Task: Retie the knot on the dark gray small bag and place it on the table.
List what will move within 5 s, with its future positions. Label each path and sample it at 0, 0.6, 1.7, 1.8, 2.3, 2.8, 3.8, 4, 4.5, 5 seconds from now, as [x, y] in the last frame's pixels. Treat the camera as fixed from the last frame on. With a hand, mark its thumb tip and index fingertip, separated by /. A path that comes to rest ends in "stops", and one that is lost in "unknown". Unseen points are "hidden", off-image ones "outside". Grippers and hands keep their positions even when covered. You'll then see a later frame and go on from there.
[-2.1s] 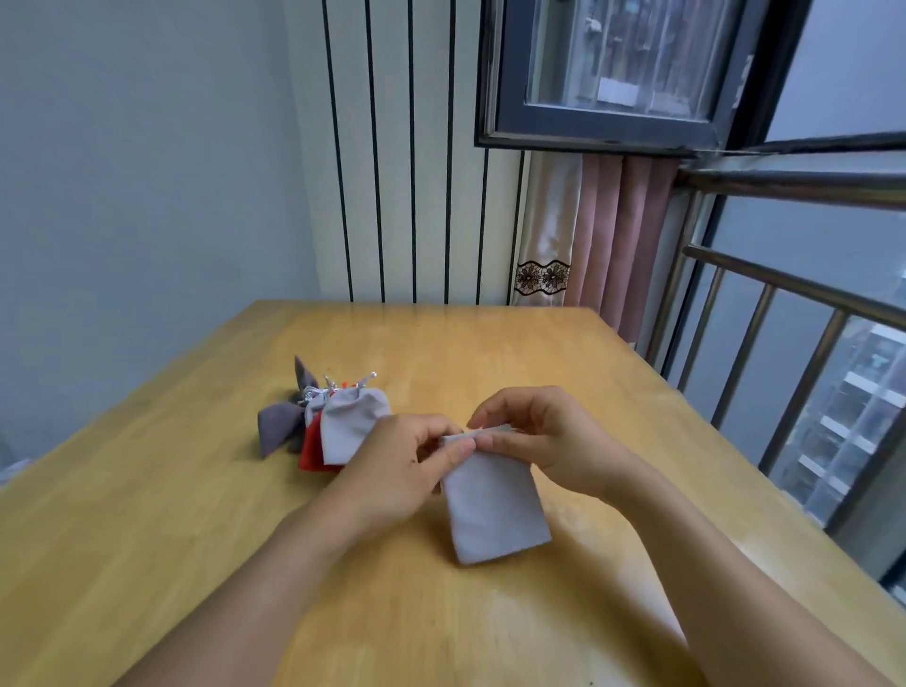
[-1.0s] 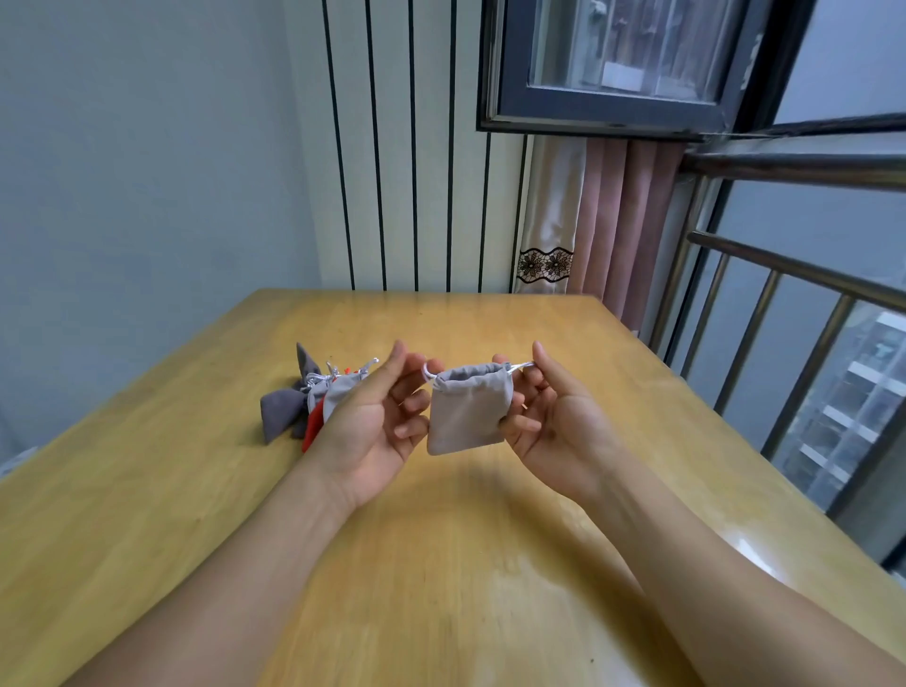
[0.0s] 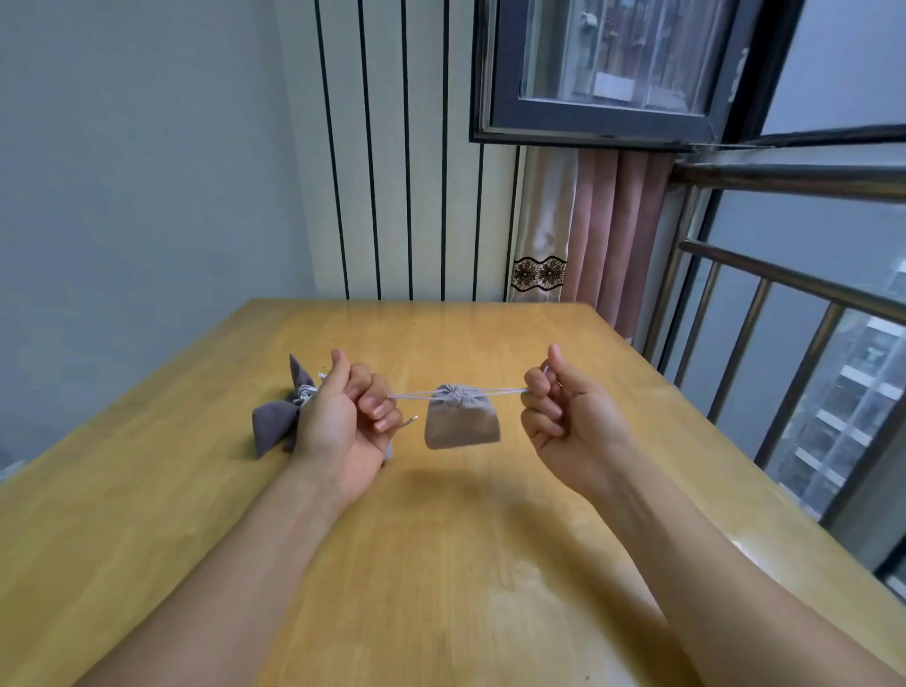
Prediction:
small gray drawstring pouch: [462, 419] [458, 466] [459, 502] [459, 503] [469, 489] [462, 472] [467, 413] [457, 437] [470, 461] [456, 474]
left hand: [339, 345]/[348, 398] [419, 385]/[432, 355] [497, 416]/[488, 390] [486, 416]/[486, 394] [455, 395]/[462, 392] [448, 403]/[456, 394] [404, 363]/[422, 362] [435, 406]/[433, 414] [467, 432]/[467, 453] [444, 394]/[474, 416]
right hand: [545, 347]/[552, 378] [496, 386]/[488, 365] [459, 401]/[444, 397] [460, 398]/[446, 394] [470, 431]/[454, 389] [462, 410]/[471, 435] [518, 367]/[518, 378] [470, 408]/[480, 423] [468, 425]/[511, 457] [474, 407]/[481, 441]

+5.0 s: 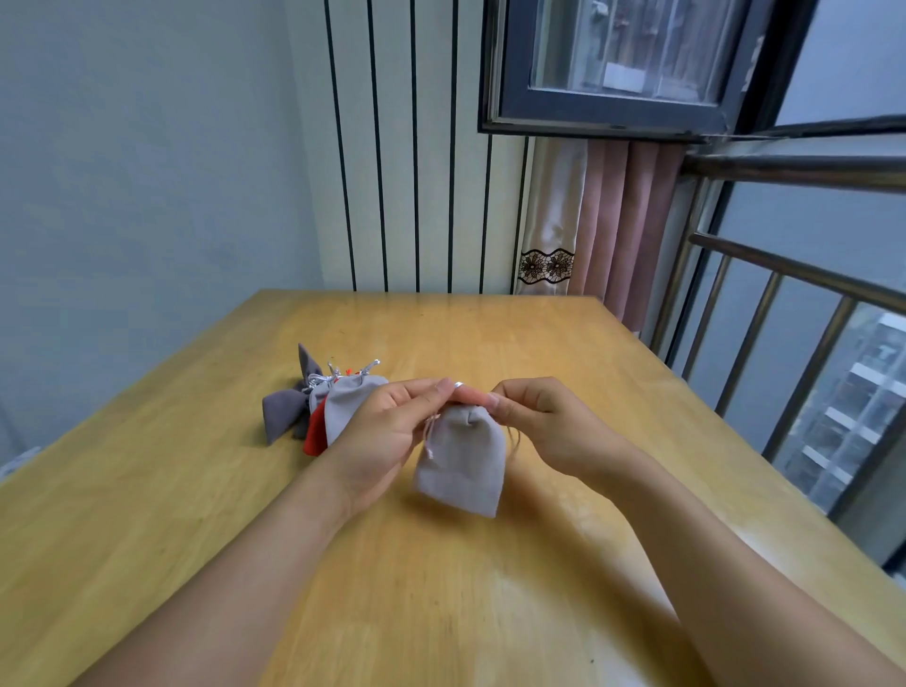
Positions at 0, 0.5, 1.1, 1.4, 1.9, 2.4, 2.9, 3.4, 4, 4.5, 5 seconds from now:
small gray drawstring pouch: [463, 462] [471, 489] [437, 481] [461, 472] [445, 492] [477, 474] [464, 467] [467, 470] [463, 477] [470, 481] [486, 474]
left hand: [451, 383]/[481, 405] [473, 416]/[489, 427] [462, 403]/[484, 416] [455, 400]/[466, 394] [470, 426]/[488, 413] [471, 406]/[474, 384] [459, 395]/[462, 391] [465, 402]/[463, 384] [471, 410]/[479, 407] stops
right hand: [481, 396]/[488, 430] [474, 416]/[476, 410] [485, 403]/[499, 414] [484, 411]/[479, 404] [472, 415]/[464, 412] [476, 402]/[477, 417] [463, 404]/[454, 420] [474, 408]/[452, 422] [469, 393]/[455, 421] [475, 410]/[478, 424] [476, 399]/[484, 413]

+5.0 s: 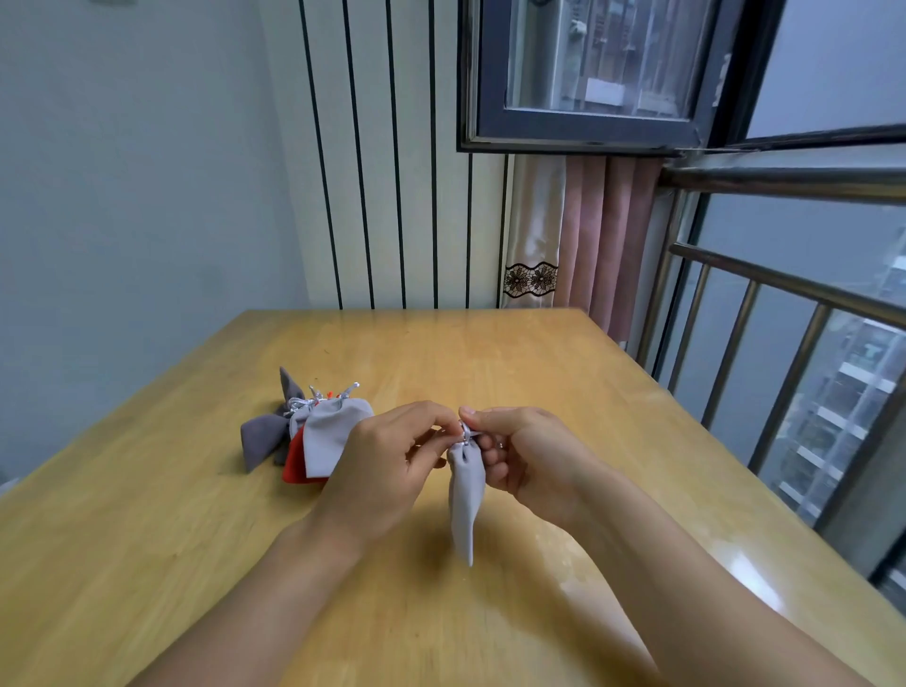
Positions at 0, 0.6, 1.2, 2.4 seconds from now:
small gray drawstring pouch: [466, 497] [448, 451] [450, 448] [371, 490]
left hand: [454, 431]/[457, 431] [427, 402]/[429, 409] [428, 399]/[439, 391] [370, 436]/[375, 428]
right hand: [455, 420]/[463, 435] [476, 391]/[481, 416] [480, 388]/[484, 412] [369, 506]/[360, 474]

